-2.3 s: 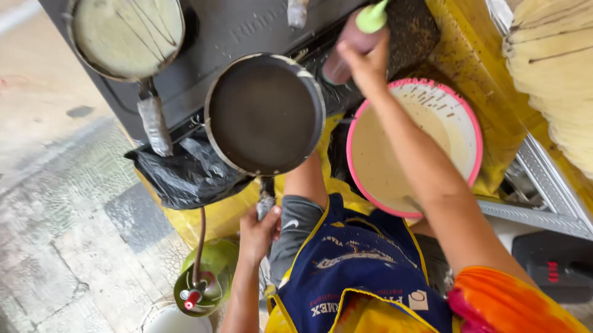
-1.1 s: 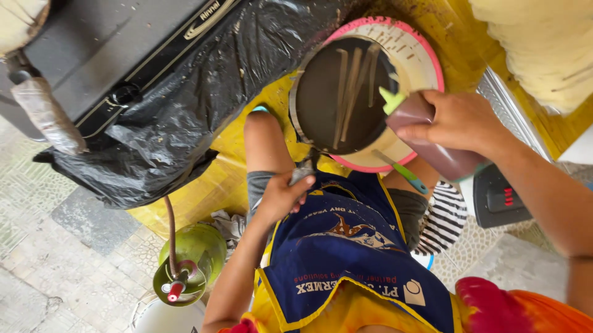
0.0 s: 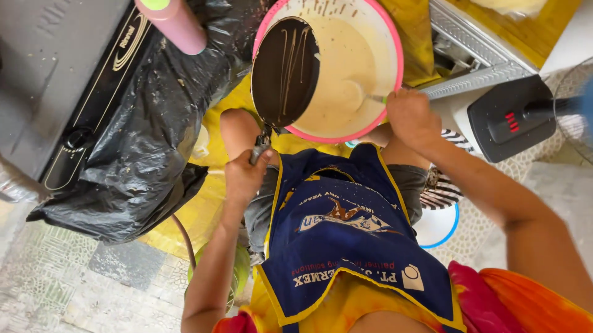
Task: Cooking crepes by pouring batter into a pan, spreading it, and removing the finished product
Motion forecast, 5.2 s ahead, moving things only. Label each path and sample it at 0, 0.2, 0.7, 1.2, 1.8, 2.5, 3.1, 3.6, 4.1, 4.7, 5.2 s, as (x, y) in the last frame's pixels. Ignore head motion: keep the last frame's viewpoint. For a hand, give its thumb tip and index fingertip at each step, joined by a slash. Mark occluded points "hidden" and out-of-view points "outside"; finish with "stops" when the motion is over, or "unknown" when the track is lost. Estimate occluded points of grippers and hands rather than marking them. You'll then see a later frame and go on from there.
ladle with green handle: (371, 96) (402, 81) (371, 72) (362, 25) (356, 72) (399, 65) (404, 75) (387, 61) (388, 80) (390, 44) (397, 77)
black crepe pan with wrapped handle: (285, 72) (295, 61) (312, 55) (286, 44) (327, 48) (344, 64) (341, 50) (355, 54) (343, 51) (351, 60) (320, 47)
left hand: (272, 152)/(262, 165) (267, 140)/(246, 151) (284, 111)/(281, 126) (265, 115)/(276, 134) (302, 99)/(306, 121) (309, 137)/(303, 148) (310, 127)/(309, 142) (318, 131)/(314, 145) (314, 129)/(312, 143) (316, 134)/(314, 148) (293, 131)/(272, 141)
right hand: (397, 106)/(398, 106) (438, 91)/(438, 91) (419, 105)/(417, 82) (412, 70)/(406, 46) (398, 109)/(399, 87) (425, 112)/(435, 92) (433, 125)/(445, 107) (411, 108)/(421, 91) (421, 128)/(432, 112) (412, 93)/(426, 75) (418, 118)/(428, 104)

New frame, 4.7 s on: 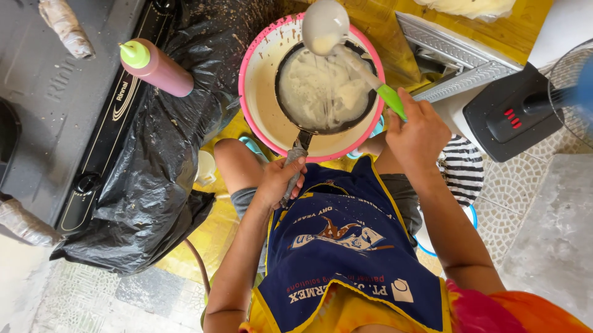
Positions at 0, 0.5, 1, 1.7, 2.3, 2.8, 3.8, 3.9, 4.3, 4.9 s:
squeeze bottle of chocolate sauce with green cap: (158, 69) (158, 69) (158, 69) (158, 69) (158, 69) (158, 69) (158, 69) (158, 69) (158, 69) (171, 66)
ladle with green handle: (359, 68) (378, 94) (358, 138) (368, 139) (377, 140) stops
black crepe pan with wrapped handle: (326, 87) (296, 78) (318, 89) (325, 84) outside outside (84, 48) stops
black crepe pan with wrapped handle: (67, 28) (67, 28) (67, 28) (67, 28) outside outside outside outside outside (93, 172)
left hand: (304, 157)/(304, 171) (282, 156)/(264, 168) (272, 151)/(258, 153) (304, 156)/(301, 152) (101, 24)/(124, 51) (51, 3)/(79, 20) unknown
right hand: (391, 110)/(401, 91) (405, 131)/(413, 115) (374, 155)/(369, 142) (75, 69)/(127, 60) outside (452, 84)/(419, 73) outside outside (425, 15)/(392, 33) (173, 98)/(170, 33)

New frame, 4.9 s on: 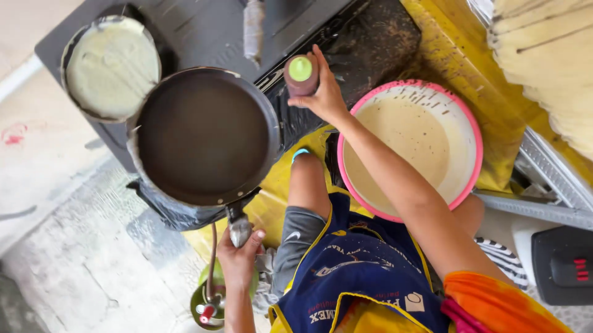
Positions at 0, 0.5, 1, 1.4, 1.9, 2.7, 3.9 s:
squeeze bottle of chocolate sauce with green cap: (301, 76) (419, 202) (457, 201) (415, 127) (293, 77) stops
ladle with green handle: (436, 220) (436, 220) (436, 220) (436, 220) (452, 213) (485, 199) (444, 175)
black crepe pan with wrapped handle: (204, 136) (367, 160) (400, 172) (324, 138) (250, 144) (389, 147) (376, 122)
left hand: (261, 229)/(252, 230) (337, 222)/(331, 226) (362, 226)/(354, 229) (306, 221)/(303, 229) (268, 243)/(267, 241) (336, 189)/(319, 186) (356, 199)/(358, 203)
right hand: (289, 103)/(317, 51) (389, 209)/(409, 174) (432, 214)/(454, 188) (394, 124)/(419, 97) (325, 132)/(337, 104) (523, 224)/(524, 221) (493, 226)/(484, 205)

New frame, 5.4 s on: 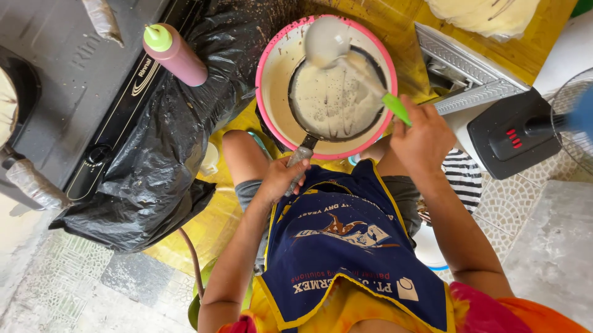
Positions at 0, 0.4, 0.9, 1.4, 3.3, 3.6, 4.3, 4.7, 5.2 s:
squeeze bottle of chocolate sauce with green cap: (176, 56) (176, 56) (176, 56) (176, 56) (176, 56) (176, 56) (176, 56) (176, 56) (302, 86)
ladle with green handle: (361, 78) (367, 135) (358, 144) hidden (370, 149) stops
black crepe pan with wrapped handle: (337, 94) (328, 98) (326, 86) (331, 85) outside stops
black crepe pan with wrapped handle: (6, 109) (6, 109) (6, 109) (6, 109) outside outside (120, 117) (47, 193) (243, 117)
left hand: (308, 160)/(306, 169) (271, 154)/(264, 152) (271, 144)/(267, 144) (285, 158)/(284, 161) unknown
right hand: (400, 121)/(405, 99) (379, 147)/(378, 138) (363, 155)/(363, 145) (100, 187)/(119, 175) (495, 31)/(537, 5) (548, 1)/outside (229, 161)/(223, 179) (173, 90)/(197, 38) (273, 100)/(292, 63)

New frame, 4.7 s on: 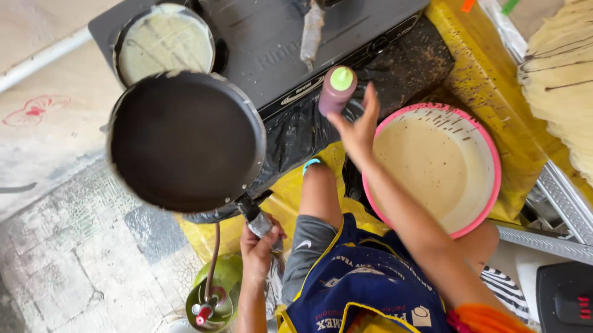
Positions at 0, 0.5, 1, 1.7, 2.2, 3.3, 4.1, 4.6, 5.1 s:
squeeze bottle of chocolate sauce with green cap: (337, 91) (446, 169) (489, 236) (394, 103) (341, 82) stops
ladle with green handle: (451, 243) (451, 243) (451, 243) (451, 243) hidden (476, 200) (486, 191) (476, 196) (504, 201)
black crepe pan with wrapped handle: (185, 142) (356, 160) (440, 195) (260, 128) (356, 149) (437, 167) (423, 133) (451, 188) (470, 189)
left hand: (277, 229)/(270, 221) (338, 232)/(329, 239) (397, 248)/(384, 251) (297, 239)/(292, 242) (330, 239)/(313, 244) (386, 191)/(373, 203) (390, 201)/(389, 211) (408, 208)/(392, 218) (402, 228)/(391, 235)
right hand: (329, 114)/(373, 85) (416, 168)/(442, 144) (455, 235)/(482, 222) (376, 113)/(411, 80) (412, 207)/(426, 187) (518, 252)/(521, 232) (533, 252)/(533, 229) (501, 244)/(514, 227) (527, 257)/(543, 242)

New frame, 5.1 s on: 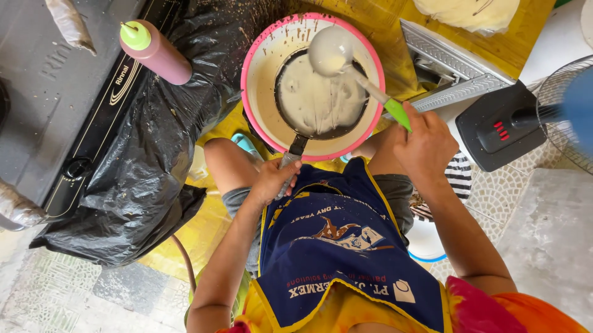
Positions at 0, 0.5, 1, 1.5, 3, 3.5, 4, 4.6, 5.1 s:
ladle with green handle: (367, 86) (337, 105) (363, 119) (347, 140) (366, 143) (366, 143) (366, 143) (366, 143) hidden
black crepe pan with wrapped handle: (70, 24) (70, 24) (70, 24) (70, 24) outside outside outside outside (68, 135)
black crepe pan with wrapped handle: (322, 93) (326, 89) (302, 87) (320, 88) outside outside stops
left hand: (301, 161)/(298, 172) (305, 159)/(304, 171) (267, 158)/(253, 165) (273, 145)/(267, 152) outside/(97, 6) unknown
right hand: (404, 125)/(406, 105) (378, 137)/(377, 117) (388, 141)/(389, 125) (364, 154)/(361, 144) (373, 25)/(345, 22) (506, 70)/(503, 50) (475, 36)/(516, 8) (453, 12)/(417, 21) (197, 82)/(214, 35)

